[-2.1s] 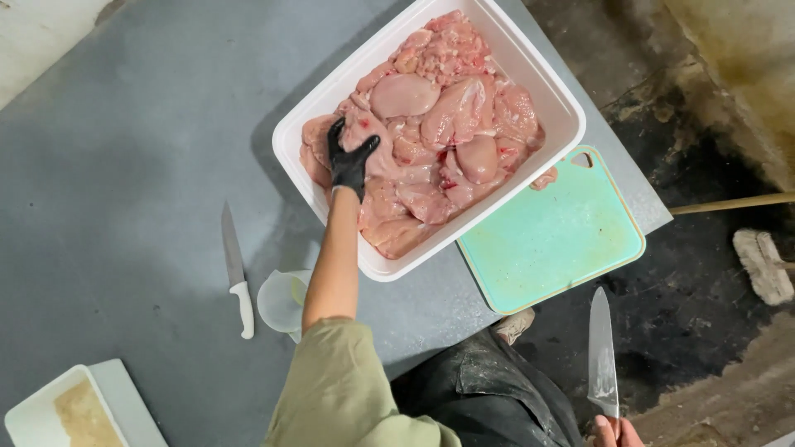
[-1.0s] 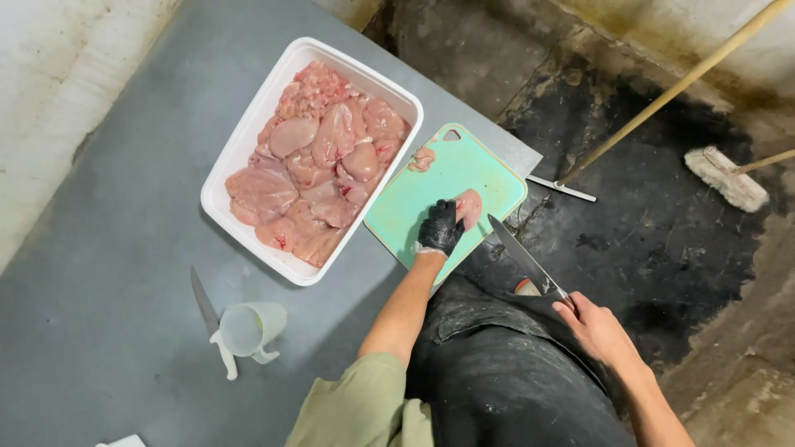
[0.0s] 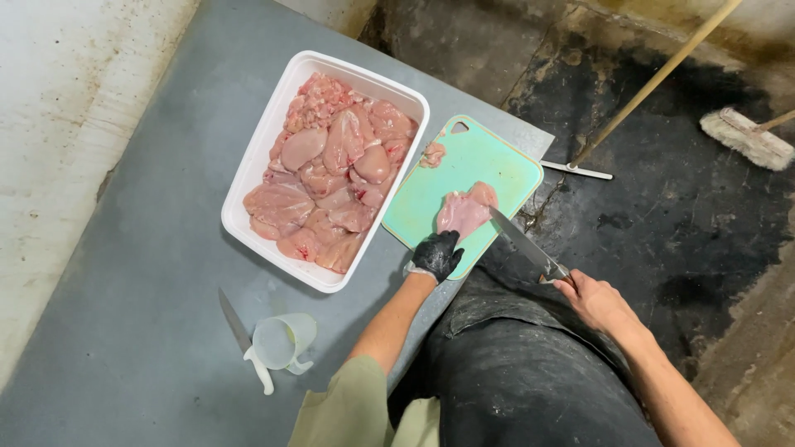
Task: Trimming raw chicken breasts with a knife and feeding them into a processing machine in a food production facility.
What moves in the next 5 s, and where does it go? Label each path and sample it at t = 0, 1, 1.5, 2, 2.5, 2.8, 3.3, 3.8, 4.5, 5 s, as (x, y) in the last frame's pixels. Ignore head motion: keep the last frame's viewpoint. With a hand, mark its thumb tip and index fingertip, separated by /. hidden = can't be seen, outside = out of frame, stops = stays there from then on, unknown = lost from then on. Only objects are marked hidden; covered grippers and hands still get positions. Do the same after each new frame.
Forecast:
large chef's knife with brown handle: (534, 252) (492, 222) (491, 255) (477, 261) (483, 261) (463, 255) (448, 252) (465, 276) (517, 272) (531, 236)
narrow strip of raw chicken: hidden hidden (442, 211) (420, 220) (425, 238) (423, 233) (420, 230) (422, 229) (405, 269) (399, 268)
left hand: (462, 248)/(457, 233) (447, 194)/(444, 188) (440, 191)/(439, 189) (411, 198)/(401, 199) (442, 254)/(415, 222) (434, 236)/(411, 219) (434, 231)/(409, 214) (431, 233)/(409, 216) (400, 263)/(385, 253) (465, 198)/(467, 189)
right hand: (557, 281)/(571, 294) (514, 243)/(530, 260) (514, 271)/(531, 285) (497, 275)/(515, 289) (505, 286)/(523, 300) (486, 281)/(502, 292) (466, 276)/(481, 286) (488, 301)/(503, 309) (547, 303)/(562, 313) (556, 270)/(571, 284)

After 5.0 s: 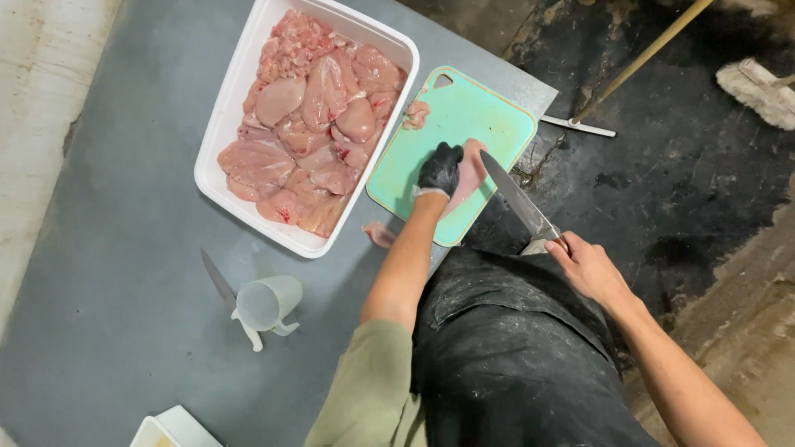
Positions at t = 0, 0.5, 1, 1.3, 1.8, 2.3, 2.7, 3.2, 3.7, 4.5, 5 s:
large chef's knife with brown handle: (525, 209) (495, 203) (516, 216) (522, 186) (493, 154) (485, 196) (484, 225) (499, 240) (456, 197) (448, 218) (491, 258)
thin raw chicken slice: hidden hidden hidden hidden hidden hidden hidden (413, 170) (414, 182) (392, 219) (355, 234)
left hand: (458, 163)/(460, 153) (443, 154)/(448, 155) (413, 141)/(403, 117) (472, 175)/(477, 149) (484, 178)/(482, 146) (483, 182)/(484, 149) (485, 184)/(481, 147) (402, 148)/(400, 141) (390, 172)/(386, 167) (362, 218)/(356, 219) (370, 237)/(347, 225)
right hand: (550, 246)/(564, 261) (517, 232)/(531, 249) (539, 244)/(554, 261) (543, 216)/(555, 237) (509, 179)/(522, 199) (499, 211)/(515, 228) (502, 247)/(518, 264) (526, 268)/(540, 284) (477, 223)/(492, 237) (474, 243)/(489, 252) (523, 277)/(540, 289)

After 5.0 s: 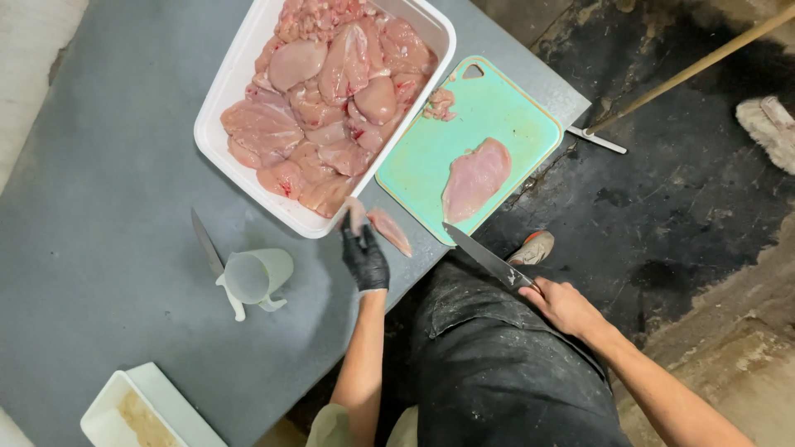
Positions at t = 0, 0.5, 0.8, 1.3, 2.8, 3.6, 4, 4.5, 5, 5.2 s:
large chef's knife with brown handle: (494, 264) (539, 196) (516, 168) (497, 192) (471, 199) (539, 199) (535, 188) (505, 169) (500, 217) (497, 226)
pale raw chicken breast: (476, 180) (494, 166) (493, 163) (492, 166) (469, 176) (478, 178) (492, 170) stops
thin raw chicken slice: (356, 216) (378, 222) (378, 222) (378, 222) (378, 222) hidden hidden hidden hidden hidden
thin raw chicken slice: hidden hidden hidden hidden (429, 171) (380, 220) stops
left hand: (375, 224)/(353, 209) (496, 182)/(504, 155) (497, 183)/(503, 153) (496, 186)/(503, 154) (410, 152)/(406, 147) (462, 224)/(461, 194) (500, 183)/(506, 152) (499, 184)/(503, 153) (502, 187)/(505, 152) (502, 193)/(503, 154)
right hand: (524, 288)/(538, 302) (559, 232)/(568, 253) (534, 198)/(545, 219) (515, 213)/(527, 233) (484, 234)/(497, 251) (551, 237)/(554, 257) (552, 219)/(561, 242) (517, 191)/(527, 211) (515, 240)/(524, 259) (514, 252)/(522, 270)

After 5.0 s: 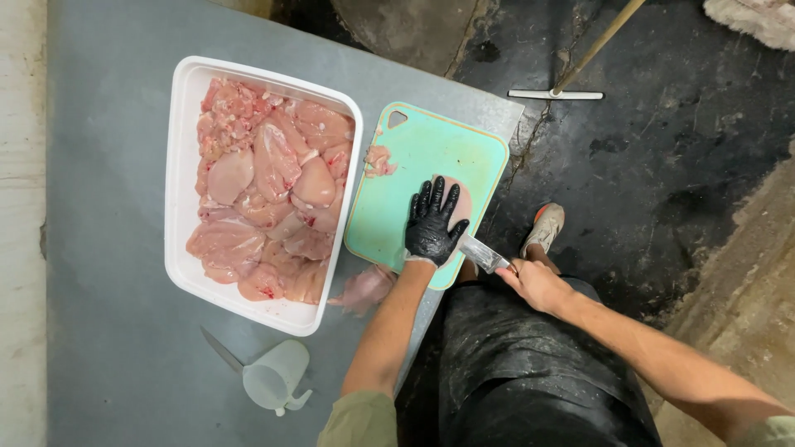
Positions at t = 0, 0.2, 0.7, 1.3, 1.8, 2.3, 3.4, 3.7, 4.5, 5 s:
large chef's knife with brown handle: (477, 251) (477, 261) (495, 298) (500, 270) (449, 249) (502, 299) (546, 296) (533, 281) (549, 282) (529, 271)
pale raw chicken breast: (447, 209) (447, 210) (447, 219) (435, 220) (440, 222) (441, 219) (445, 211) (365, 302) (363, 307) (362, 310)
plump raw chicken breast with blood spots: (314, 183) (314, 183) (314, 183) (314, 183) (314, 183) (314, 183) (314, 183) (314, 183) (307, 170) (306, 279)
thin raw chicken slice: hidden hidden hidden (390, 212) (402, 222) (359, 283) (361, 289) hidden hidden hidden
left hand: (467, 221)/(457, 186) (470, 226)/(456, 188) (462, 200)/(433, 183) (370, 199)/(365, 190) (373, 218)/(375, 210) (326, 308)/(316, 297) (459, 203)/(444, 196) (376, 299)/(347, 296) (321, 166)/(306, 162) (321, 275)/(293, 251)
right hand: (500, 271)/(517, 284) (502, 284)/(518, 298) (521, 320)/(538, 333) (530, 299)/(542, 308) (471, 282)/(489, 283) (536, 330)/(555, 332) (583, 328)/(620, 342) (572, 314)/(603, 323) (570, 304)/(587, 316) (566, 316)/(588, 321)

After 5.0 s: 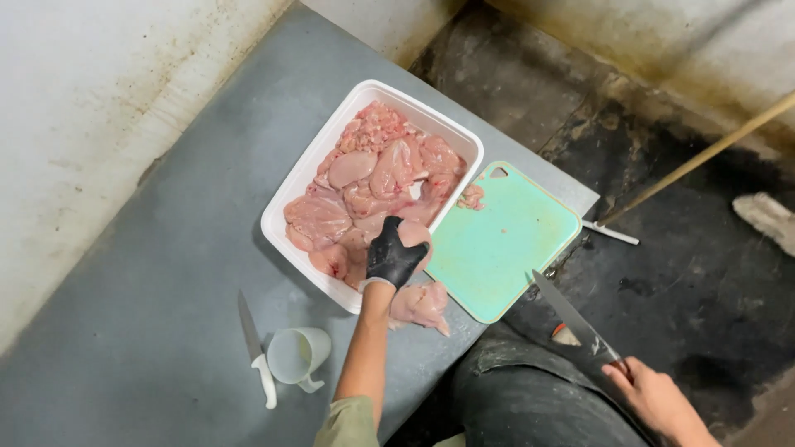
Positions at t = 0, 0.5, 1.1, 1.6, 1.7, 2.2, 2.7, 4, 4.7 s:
large chef's knife with brown handle: (578, 324) (587, 323) (595, 335) (584, 334) (585, 332) (581, 331) (585, 332) (541, 271) (577, 256)
plump raw chicken breast with blood spots: (412, 241) (496, 236) (492, 242) (486, 246) (491, 245) (509, 246) (487, 243) (490, 255) (486, 260)
left hand: (424, 243)/(403, 222) (499, 238)/(499, 227) (502, 250)/(477, 233) (512, 251)/(505, 250) (510, 244)/(515, 246) (509, 201)/(516, 196) (488, 263)/(479, 237) (491, 299)/(497, 268) (492, 303)/(486, 301)
right hand: (606, 372)/(625, 386) (616, 368)/(638, 389) (617, 378)/(633, 402) (606, 373)/(622, 392) (607, 372)/(624, 392) (603, 368)/(617, 386) (606, 369)/(621, 390) (578, 283)/(580, 288) (610, 282)/(635, 289)

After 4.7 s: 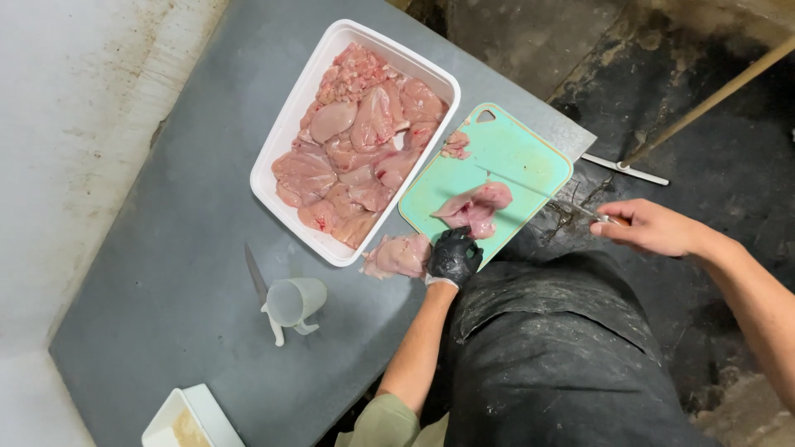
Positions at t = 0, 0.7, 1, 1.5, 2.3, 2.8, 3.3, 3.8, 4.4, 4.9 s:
large chef's knife with brown handle: (559, 201) (581, 246) (573, 257) (541, 259) (549, 260) (544, 261) (519, 277) (502, 273) (498, 270) (554, 250)
left hand: (479, 251)/(474, 249) (474, 237)/(457, 207) (463, 220)/(456, 210) (466, 204)/(459, 195) (482, 226)/(469, 188) (476, 244)/(479, 206) (460, 231)/(465, 215) (452, 228)/(453, 219) (458, 231)/(451, 219) (452, 236)/(444, 229)
right hand: (592, 229)/(618, 236) (600, 286)/(627, 303) (590, 297)/(609, 315) (563, 296)/(573, 305) (571, 298)/(589, 313) (565, 298)/(586, 314) (546, 313)/(564, 324) (527, 309)/(532, 323) (504, 297)/(504, 311) (553, 286)/(553, 306)

